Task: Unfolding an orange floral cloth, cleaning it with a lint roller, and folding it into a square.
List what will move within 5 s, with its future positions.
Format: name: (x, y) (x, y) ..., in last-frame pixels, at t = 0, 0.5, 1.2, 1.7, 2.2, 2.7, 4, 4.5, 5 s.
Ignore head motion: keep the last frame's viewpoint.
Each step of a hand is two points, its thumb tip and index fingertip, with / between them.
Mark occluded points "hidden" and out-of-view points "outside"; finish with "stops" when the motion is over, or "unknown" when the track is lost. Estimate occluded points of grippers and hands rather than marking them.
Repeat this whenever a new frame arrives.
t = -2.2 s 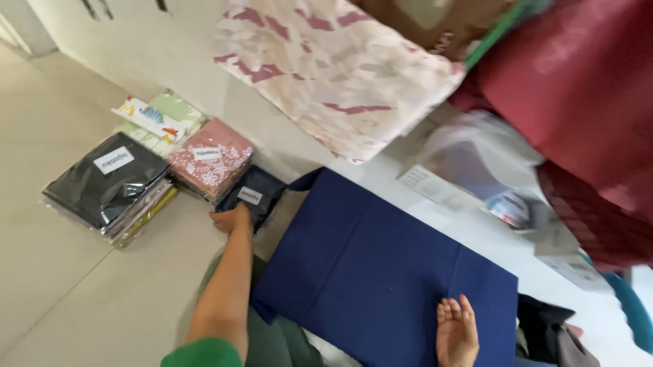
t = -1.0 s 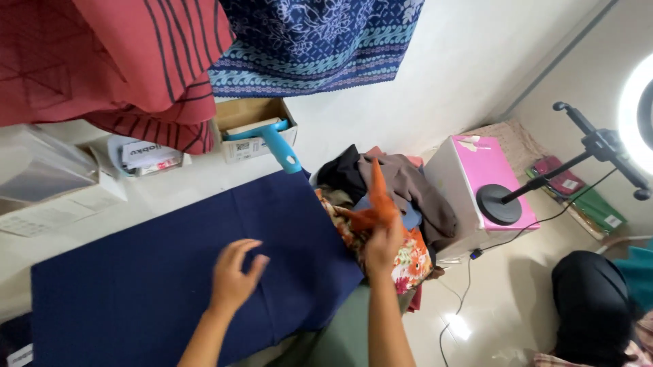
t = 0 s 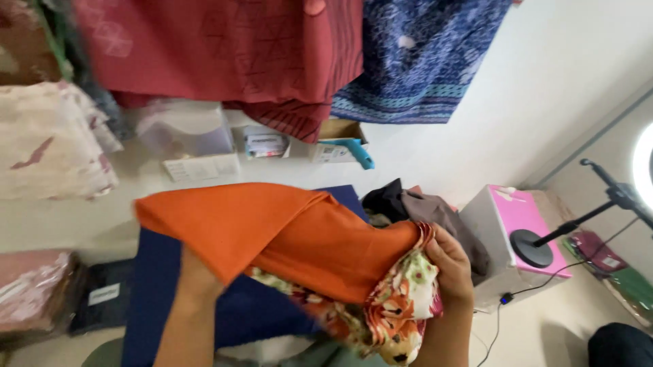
orange floral cloth: (311, 260) (273, 269) (284, 278) (297, 273) (283, 291) (273, 306) (275, 316) (278, 329) (278, 319)
left hand: (236, 233)/(227, 230) (184, 296)/(171, 297) (193, 303)/(192, 296) (240, 227)/(237, 223) outside (195, 273)/(177, 264) (158, 353)/(186, 330) (158, 328)/(176, 321) (184, 259)/(180, 256)
right hand: (431, 241)/(423, 227) (342, 234)/(353, 229) (397, 251)/(390, 250) (397, 242)/(392, 243) (344, 186)/(340, 187) (340, 253)/(344, 239) (353, 272)/(340, 241) (380, 302)/(374, 282) (374, 247)/(377, 247)

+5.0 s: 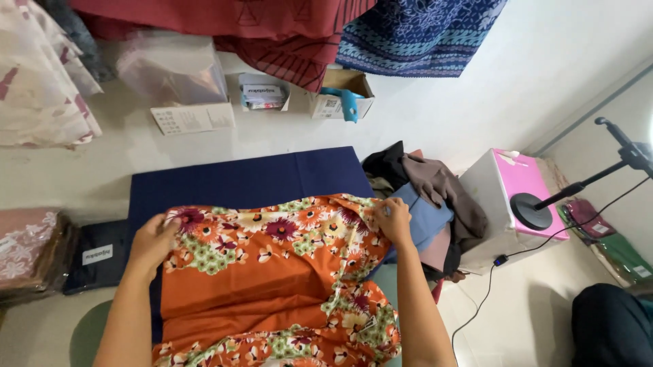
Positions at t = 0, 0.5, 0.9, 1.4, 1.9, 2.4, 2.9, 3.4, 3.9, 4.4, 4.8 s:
orange floral cloth: (278, 280) (274, 278) (276, 270) (278, 278) (267, 253) (261, 240) (261, 241) (262, 256) (262, 256) (268, 260) (267, 263)
left hand: (177, 222)/(173, 219) (178, 215)/(162, 209) (176, 209)/(166, 206) (150, 224)/(151, 221) (58, 201)/(64, 205) (141, 189)/(150, 174) (155, 186)/(149, 176) (150, 212)/(134, 198) (125, 301)/(103, 280) (154, 291)/(149, 284) (165, 283)/(161, 276)
right hand: (374, 210)/(377, 209) (372, 223)/(372, 221) (384, 205)/(385, 212) (423, 215)/(425, 215) (439, 142)/(438, 142) (353, 156)/(354, 156) (335, 166)/(350, 155) (347, 180)/(360, 170) (378, 235)/(388, 218) (388, 253)/(396, 249) (380, 248)/(387, 239)

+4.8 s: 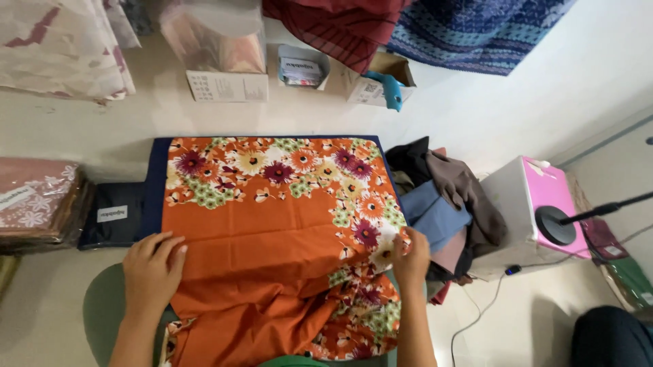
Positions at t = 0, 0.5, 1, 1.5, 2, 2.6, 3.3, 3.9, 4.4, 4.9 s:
orange floral cloth: (281, 240) (275, 217) stops
blue-handled lint roller: (389, 87) (389, 87) (389, 68) (337, 242) (295, 140) (353, 207) (369, 252) (361, 142) (400, 249) (280, 148)
left hand: (182, 248)/(178, 240) (213, 237)/(201, 208) (213, 239)/(200, 212) (212, 237)/(199, 210) (210, 237)/(198, 211) (210, 240)/(198, 213) (209, 245)/(197, 216) (206, 240)/(194, 212) (212, 236)/(200, 210) (211, 236)/(199, 210)
right hand: (398, 238)/(405, 230) (392, 205)/(390, 193) (390, 83)/(405, 63) (349, 273)/(351, 250) (300, 161)/(303, 147) (358, 239)/(365, 216) (372, 256)/(383, 235) (364, 161)/(370, 147) (416, 283)/(421, 262) (289, 171)/(291, 152)

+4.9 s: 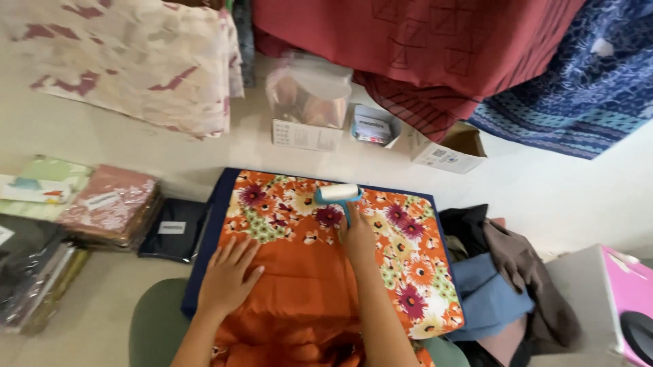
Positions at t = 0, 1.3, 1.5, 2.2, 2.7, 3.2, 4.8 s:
blue-handled lint roller: (340, 196) (320, 214) (367, 288) (270, 184) (371, 300) (242, 202) (403, 275)
left hand: (261, 269)/(255, 242) (266, 266)/(261, 243) (267, 266)/(260, 239) (266, 261)/(247, 232) (268, 260)/(246, 228) (240, 253)/(233, 236) (477, 256)/(487, 261)
right hand: (344, 219)/(349, 202) (330, 240)/(330, 221) (389, 323)/(393, 299) (278, 208)/(280, 188) (401, 330)/(396, 305) (256, 225)/(256, 206) (415, 313)/(418, 290)

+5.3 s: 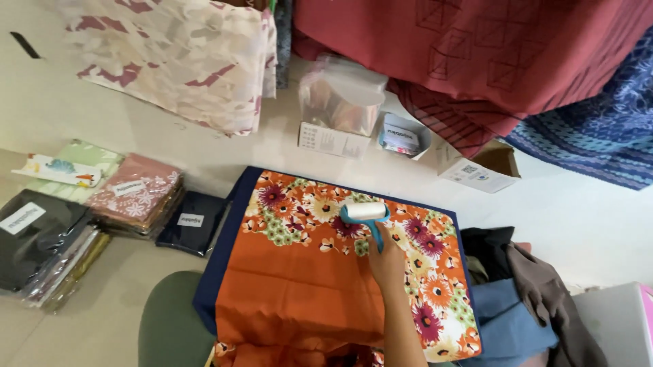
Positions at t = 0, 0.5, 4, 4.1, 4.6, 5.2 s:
blue-handled lint roller: (366, 215) (411, 311) (438, 301) (433, 275) (431, 305) (408, 214)
right hand: (371, 241)/(375, 224) (424, 352)/(431, 330) (448, 342)/(457, 322) (438, 311)/(448, 293) (437, 346)/(446, 325) (407, 241)/(416, 227)

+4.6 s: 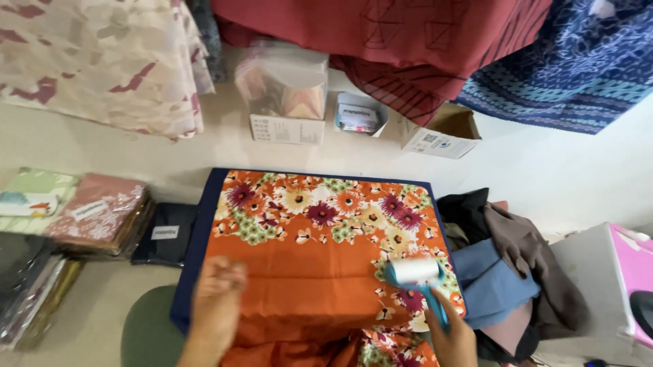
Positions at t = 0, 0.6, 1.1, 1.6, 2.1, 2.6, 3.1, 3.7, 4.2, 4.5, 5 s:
blue-handled lint roller: (417, 276) (384, 190) (430, 321) (344, 182) (406, 305) (300, 178) (390, 300) (254, 194) (417, 290) (403, 195) (448, 316)
left hand: (241, 280)/(225, 274) (232, 262)/(222, 239) (238, 259)/(226, 237) (236, 259)/(226, 238) (241, 250)/(231, 233) (240, 250)/(231, 234) (241, 250)/(230, 230) (235, 246)/(226, 228) (238, 254)/(229, 234) (238, 255)/(229, 235) (233, 261)/(222, 239)
right hand: (427, 314)/(434, 293) (387, 217)/(394, 201) (448, 359)/(450, 333) (347, 210)/(355, 193) (419, 339)/(419, 313) (305, 202)/(309, 185) (415, 329)/(411, 303) (264, 221)/(267, 202) (424, 325)/(432, 304) (405, 219)/(414, 204) (452, 354)/(465, 332)

